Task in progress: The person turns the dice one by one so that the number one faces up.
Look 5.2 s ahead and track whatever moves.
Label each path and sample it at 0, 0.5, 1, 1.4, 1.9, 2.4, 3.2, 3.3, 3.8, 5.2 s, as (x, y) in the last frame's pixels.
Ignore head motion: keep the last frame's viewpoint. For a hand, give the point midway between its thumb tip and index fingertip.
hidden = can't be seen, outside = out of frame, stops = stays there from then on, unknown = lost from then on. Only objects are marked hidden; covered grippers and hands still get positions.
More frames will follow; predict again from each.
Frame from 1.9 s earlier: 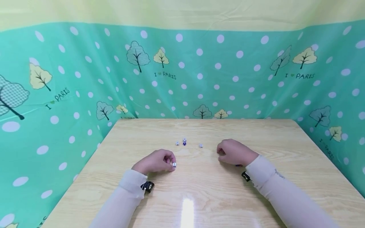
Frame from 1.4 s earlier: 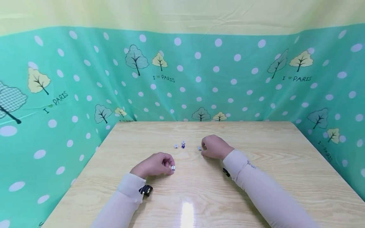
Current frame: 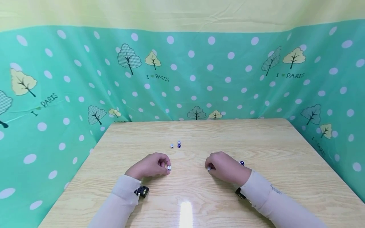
white die: (209, 168) (213, 174) stops
right hand: (205, 171) (210, 178) (209, 178) (209, 178) (211, 179) (212, 178) (218, 171) (217, 172) (210, 178) (211, 178)

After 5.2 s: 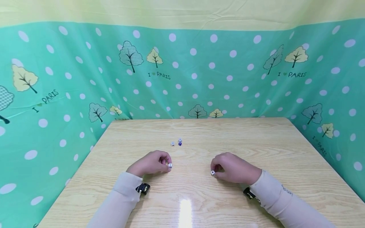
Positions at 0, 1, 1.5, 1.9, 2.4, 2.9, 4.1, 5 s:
white die: (213, 172) (214, 173) (214, 173) (214, 173) (214, 173) (214, 173) (226, 159) (229, 162)
right hand: (212, 176) (216, 172) (223, 165) (227, 163) (217, 172) (213, 176) (226, 161) (229, 164)

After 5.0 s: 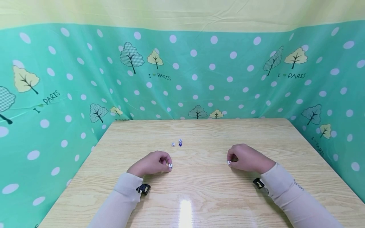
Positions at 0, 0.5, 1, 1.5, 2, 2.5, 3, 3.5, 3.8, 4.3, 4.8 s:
right hand: (229, 165) (231, 166) (232, 166) (234, 166) (227, 164) (198, 154) (184, 149) (180, 145) (179, 143) (183, 149) (201, 159)

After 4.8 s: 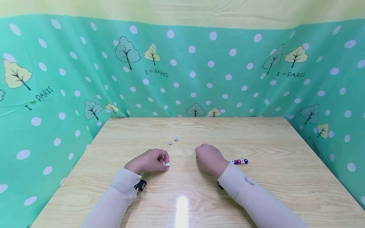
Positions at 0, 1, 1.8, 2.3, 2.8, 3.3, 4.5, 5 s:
right hand: (198, 158) (209, 176) (207, 177) (208, 176) (210, 175) (217, 172) (207, 176) (207, 176)

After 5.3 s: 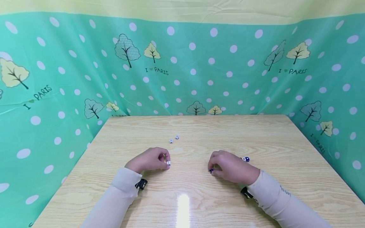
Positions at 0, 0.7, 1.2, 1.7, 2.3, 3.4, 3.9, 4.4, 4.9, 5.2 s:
blue die: (211, 171) (211, 171) (212, 171) (211, 171) (211, 171) (216, 165) (217, 166) (217, 166) (216, 166) (221, 160)
right hand: (209, 174) (215, 170) (211, 174) (209, 175) (209, 174) (215, 168) (216, 167) (223, 162) (215, 169) (220, 163)

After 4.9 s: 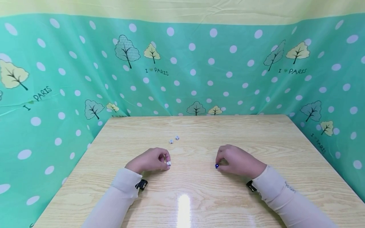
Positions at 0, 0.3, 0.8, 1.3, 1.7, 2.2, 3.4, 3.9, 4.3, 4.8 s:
blue die: (217, 166) (222, 160) (232, 153) (230, 160) (230, 160) (230, 160) hidden (231, 160) stops
right hand: (216, 169) (220, 164) (230, 157) (230, 163) (230, 163) (230, 163) (190, 143) (177, 138) (180, 140) (185, 149)

